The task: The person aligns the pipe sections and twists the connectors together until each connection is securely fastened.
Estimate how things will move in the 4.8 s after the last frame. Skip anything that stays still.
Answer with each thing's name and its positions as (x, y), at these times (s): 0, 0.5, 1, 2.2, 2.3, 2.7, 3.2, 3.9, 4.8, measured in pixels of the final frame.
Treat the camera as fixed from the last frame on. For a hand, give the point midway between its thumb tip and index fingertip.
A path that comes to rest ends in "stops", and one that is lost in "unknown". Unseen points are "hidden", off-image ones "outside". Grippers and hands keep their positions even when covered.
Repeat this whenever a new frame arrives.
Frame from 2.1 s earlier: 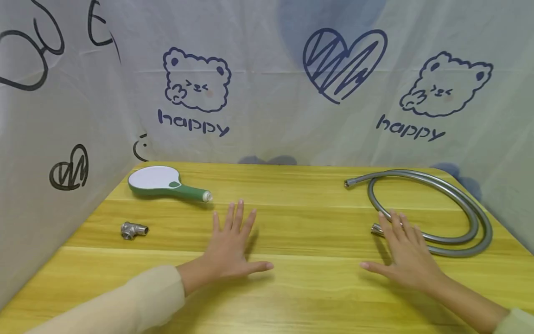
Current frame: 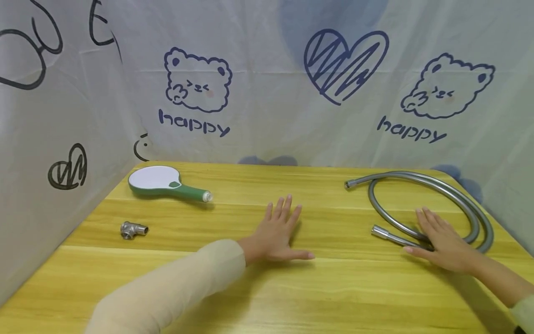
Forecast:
coiled silver shower hose: (426, 238) (426, 238) (426, 238) (412, 235) (411, 235) (409, 236) (407, 237) (405, 239) (403, 241)
right hand: (403, 223) (403, 227) (400, 229) (395, 229) (395, 230) (394, 229) (391, 230) stops

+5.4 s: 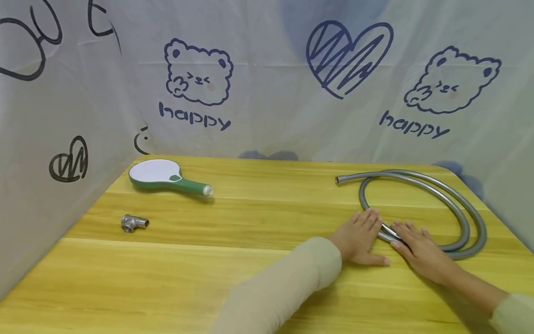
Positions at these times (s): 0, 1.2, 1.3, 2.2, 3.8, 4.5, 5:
coiled silver shower hose: (399, 238) (388, 245) (387, 245) (380, 249) (364, 250) (355, 252) (347, 254)
right hand: (382, 228) (383, 232) (387, 231) (406, 225) (392, 229) (382, 231) (374, 232)

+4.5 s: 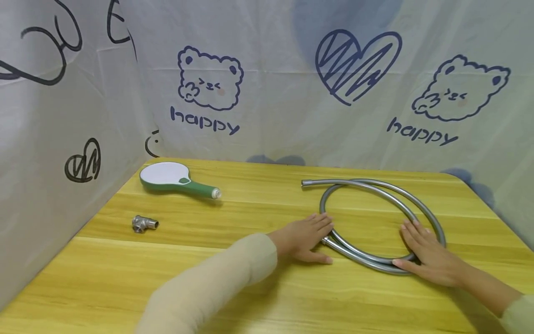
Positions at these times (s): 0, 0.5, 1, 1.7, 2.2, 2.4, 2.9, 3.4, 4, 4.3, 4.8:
coiled silver shower hose: (363, 257) (354, 259) (348, 260) (341, 263) (337, 265) (335, 266) (329, 268) (325, 269) (317, 271) (314, 271) (310, 272)
right hand: (390, 236) (382, 238) (376, 239) (368, 241) (364, 242) (361, 244) (354, 247) (350, 248) (342, 250) (339, 251) (334, 252)

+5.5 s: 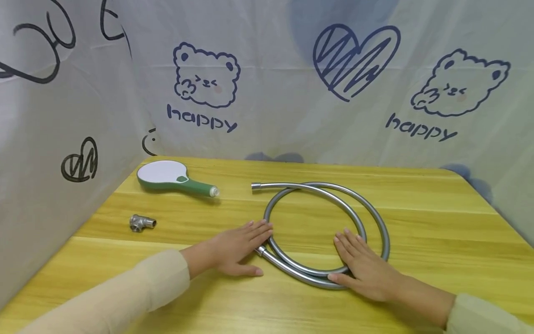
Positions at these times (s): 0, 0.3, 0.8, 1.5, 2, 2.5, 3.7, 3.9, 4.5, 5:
right hand: (328, 250) (327, 250) (324, 253) (321, 254) (320, 242) (320, 225) (301, 197) (297, 192) (288, 182) (282, 178)

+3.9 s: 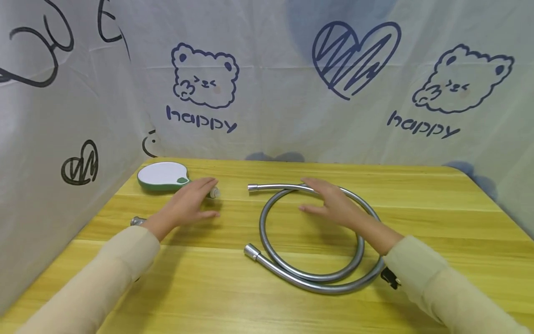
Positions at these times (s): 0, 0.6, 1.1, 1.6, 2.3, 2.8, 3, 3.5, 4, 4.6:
left hand: (219, 195) (220, 190) (218, 190) (214, 191) (217, 191) (222, 189) (223, 190) (228, 191) stops
right hand: (297, 192) (288, 182) (283, 178) (281, 182) (282, 186) (282, 185) (282, 185) (275, 184) (271, 187) (270, 189)

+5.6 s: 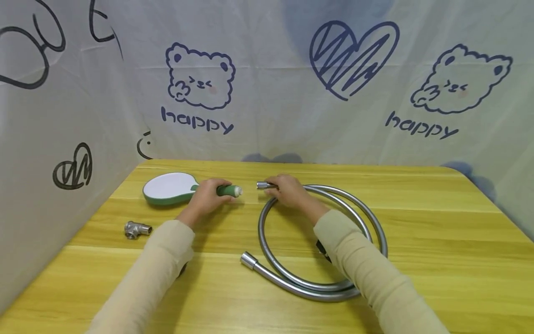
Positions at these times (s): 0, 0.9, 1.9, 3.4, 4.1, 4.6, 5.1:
green and white shower head: (187, 189) (192, 190) (192, 190) (198, 191) stops
left hand: (233, 190) (240, 190) (240, 191) (246, 189) stops

